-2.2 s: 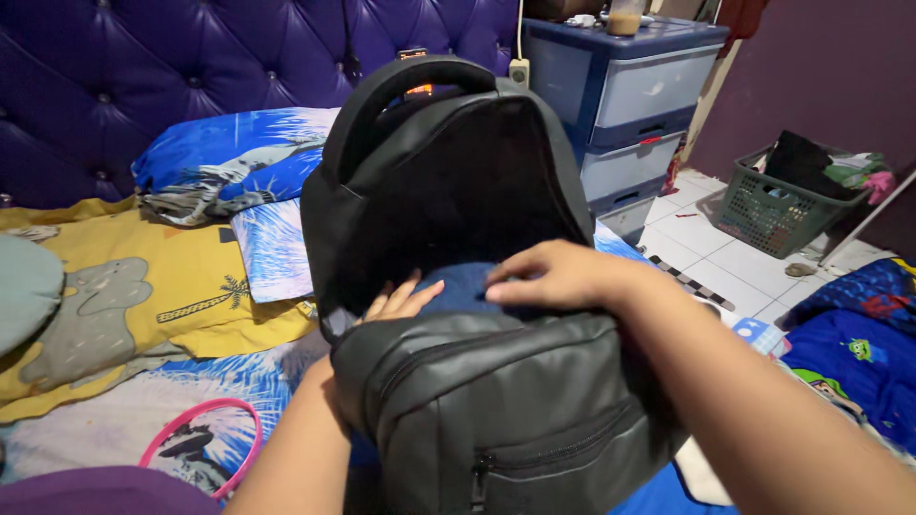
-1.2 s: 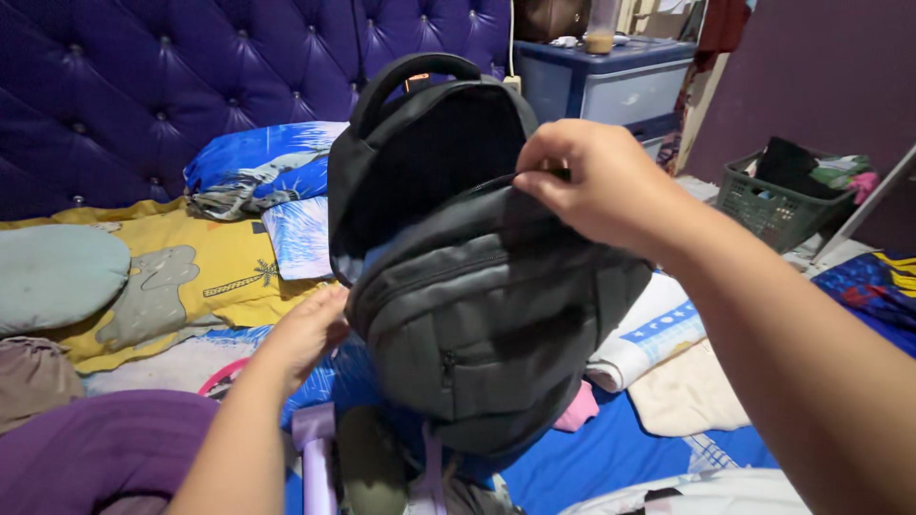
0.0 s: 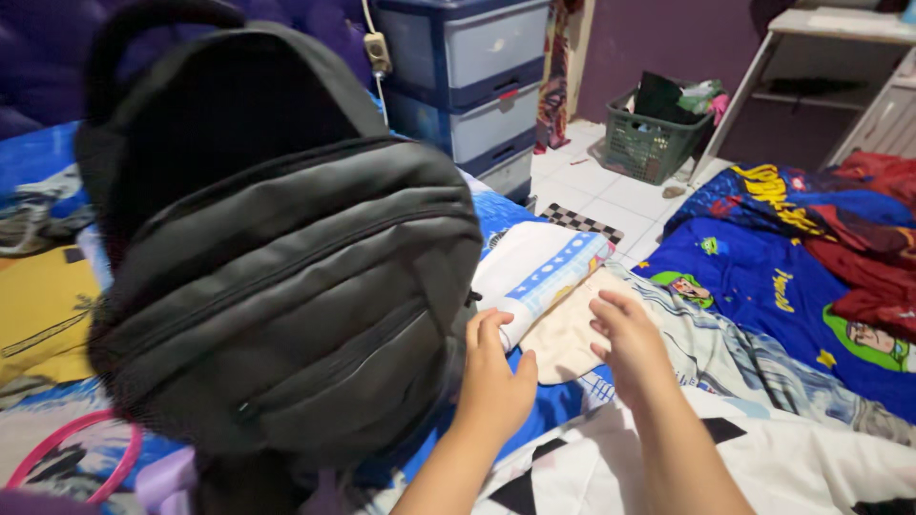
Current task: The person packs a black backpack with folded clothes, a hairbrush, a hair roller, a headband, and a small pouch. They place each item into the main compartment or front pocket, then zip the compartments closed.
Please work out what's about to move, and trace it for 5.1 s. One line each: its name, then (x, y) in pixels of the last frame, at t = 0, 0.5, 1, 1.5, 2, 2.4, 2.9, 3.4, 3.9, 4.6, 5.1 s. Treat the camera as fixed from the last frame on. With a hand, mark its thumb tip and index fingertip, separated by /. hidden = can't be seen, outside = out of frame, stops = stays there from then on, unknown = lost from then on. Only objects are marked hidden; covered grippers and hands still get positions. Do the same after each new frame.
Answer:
white towel with blue moon-and-star stripe: (532, 275) (555, 254) (561, 253) (681, 317) (665, 327) (734, 315) (252, 1) (167, 202) (255, 215) (279, 221) (285, 227)
left hand: (528, 358)/(508, 320) (555, 322)/(534, 277) (545, 295)/(548, 267) (634, 358)/(636, 310) (561, 324)/(563, 320) (594, 279)/(589, 244) outside (66, 235)/(28, 189) (225, 276)/(193, 273) (224, 275)/(215, 221) (237, 283)/(222, 232)
right hand: (596, 305)/(598, 295) (603, 309)/(593, 309) (611, 291)/(564, 300) (703, 282)/(651, 273) (821, 300)/(770, 293) (884, 311)/(839, 296) (673, 12)/outside (312, 200)/(319, 154) (343, 179)/(321, 118) (332, 255)/(351, 214) (324, 251)/(350, 220)

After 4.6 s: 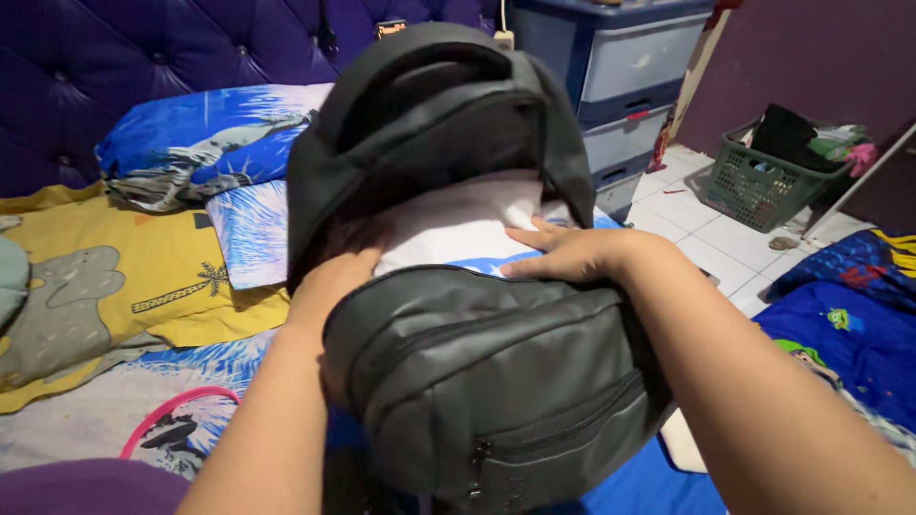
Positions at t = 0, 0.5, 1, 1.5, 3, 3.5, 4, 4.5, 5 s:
white towel with blue moon-and-star stripe: (458, 232) (454, 235) (473, 220) hidden hidden hidden (312, 293) stops
folded cream cloth: (684, 441) (684, 441) (684, 441) (684, 441) (747, 387) (790, 405) outside hidden (492, 283)
right hand: (505, 274)/(510, 231) (496, 268)/(505, 236) (618, 212)/(611, 172) (837, 205)/(810, 157) (784, 395)/(808, 399) (835, 394)/(791, 368) outside outside (571, 225)/(575, 177)

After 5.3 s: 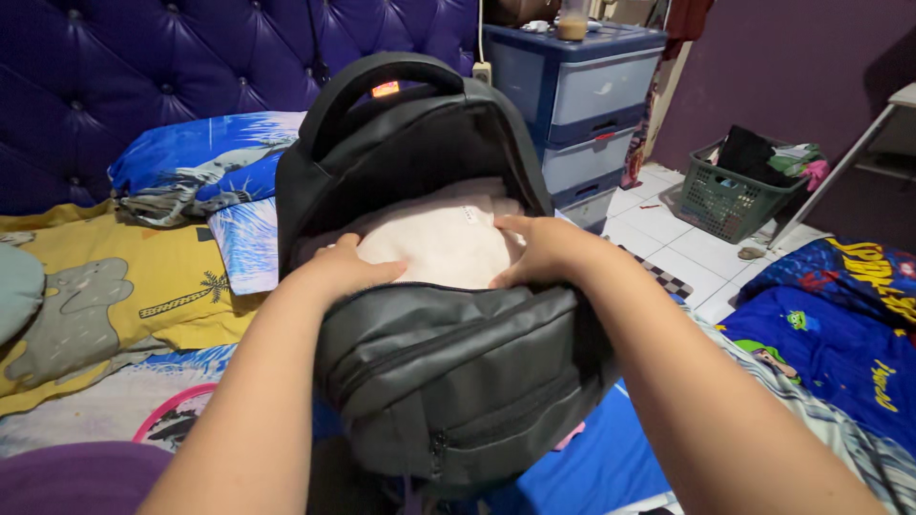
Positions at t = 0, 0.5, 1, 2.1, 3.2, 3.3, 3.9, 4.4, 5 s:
black backpack: (451, 293) (451, 293) (460, 282) (432, 285) (453, 265) (443, 266) (402, 346) (389, 334) (432, 326)
folded cream cloth: (437, 246) (385, 255) stops
left hand: (400, 271)/(351, 237) (293, 324)/(297, 321) (328, 336)/(321, 316) (696, 295)/(668, 190) (578, 196)/(544, 155) (563, 178)/(536, 150) (243, 253)/(243, 244) (320, 366)/(337, 355) (365, 336)/(370, 340)
right hand: (499, 290)/(501, 220) (625, 244)/(618, 254) (584, 253)/(573, 262) (575, 248)/(557, 250) (580, 155)/(578, 166) (554, 156)/(553, 167) (403, 279)/(387, 211) (221, 358)/(271, 324) (417, 236)/(474, 244)

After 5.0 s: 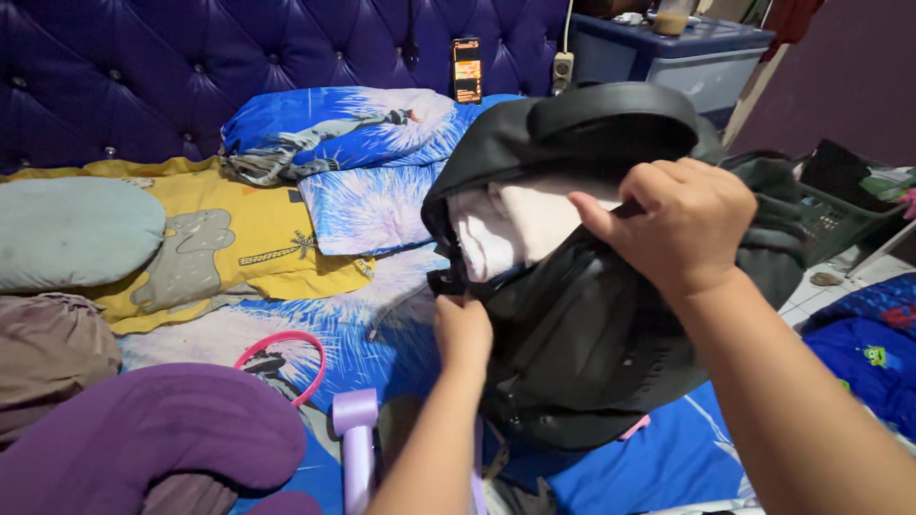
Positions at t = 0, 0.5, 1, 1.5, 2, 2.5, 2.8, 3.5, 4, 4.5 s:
black backpack: (608, 272) (602, 277) (603, 275) (597, 273) (600, 265) (597, 270) (609, 265) (618, 258) (593, 259) (605, 262)
left hand: (470, 294)/(470, 300) (450, 292)/(443, 276) (460, 301)/(462, 286) (477, 304)/(470, 288) (495, 306)/(489, 277) (460, 302)/(457, 321) (452, 281)/(452, 296) (456, 268)/(464, 274) (463, 303)/(450, 279) (462, 303)/(465, 284)
right hand: (576, 196)/(636, 207) (564, 207)/(630, 219) (562, 211)/(624, 225) (541, 223)/(596, 231) (496, 340)/(498, 289) (498, 311)/(512, 270) (505, 286)/(509, 265) (472, 265)/(475, 255) (434, 285)/(447, 279) (446, 280)/(452, 279)

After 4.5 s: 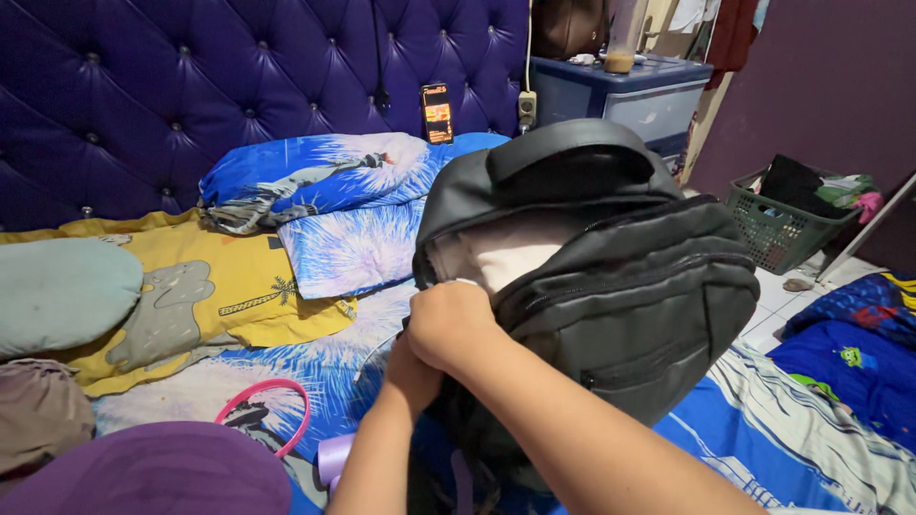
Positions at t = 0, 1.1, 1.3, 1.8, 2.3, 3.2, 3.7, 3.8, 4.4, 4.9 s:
black backpack: (580, 293) (559, 300) (560, 300) (553, 303) (563, 295) (590, 306) (580, 304) (577, 304) (557, 298) (572, 291)
left hand: (444, 344)/(446, 325) (436, 350)/(433, 332) (433, 347)/(429, 339) (430, 358)/(428, 365) (450, 389)/(469, 404) (526, 278)/(515, 248) (604, 341)/(581, 322) (600, 349)/(587, 334) (555, 381)/(527, 345) (363, 451)/(346, 435)
right hand: (424, 325)/(430, 323) (645, 160)/(656, 167) (676, 167)/(691, 172) (625, 248)/(654, 207) (537, 319)/(571, 245) (522, 304)/(525, 274) (700, 242)/(698, 241) (726, 245)/(725, 246) (666, 344)/(657, 359) (542, 496)/(530, 506)

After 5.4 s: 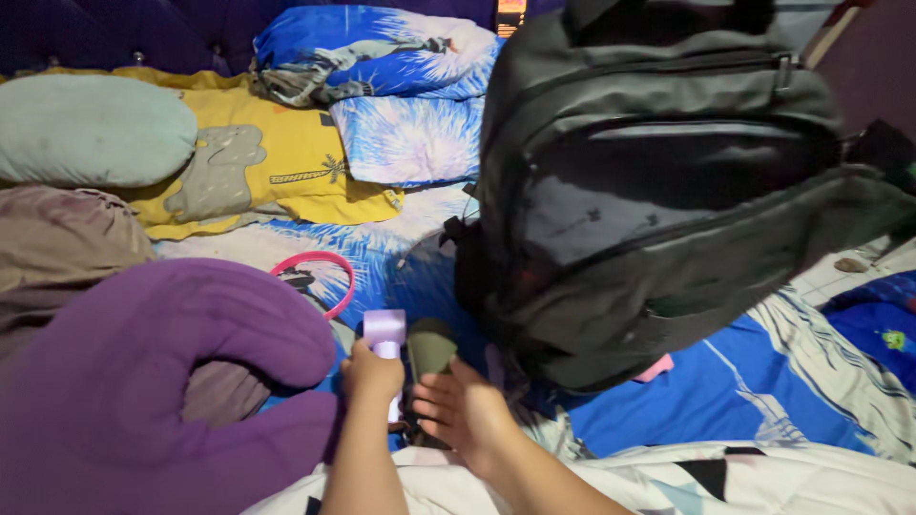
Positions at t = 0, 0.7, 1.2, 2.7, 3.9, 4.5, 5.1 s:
lilac handheld fan with strap: (386, 351) (361, 284) (375, 249) outside outside outside outside
left hand: (389, 358)/(367, 343) (379, 302)/(376, 306) (372, 271)/(396, 282) (590, 471)/(600, 414) (745, 400)/(769, 333) (850, 478)/outside (873, 403)/outside
right hand: (458, 359)/(423, 379) (382, 380)/(385, 370) (439, 363)/(437, 378) (712, 388)/(702, 373) (826, 419)/(797, 413) outside outside

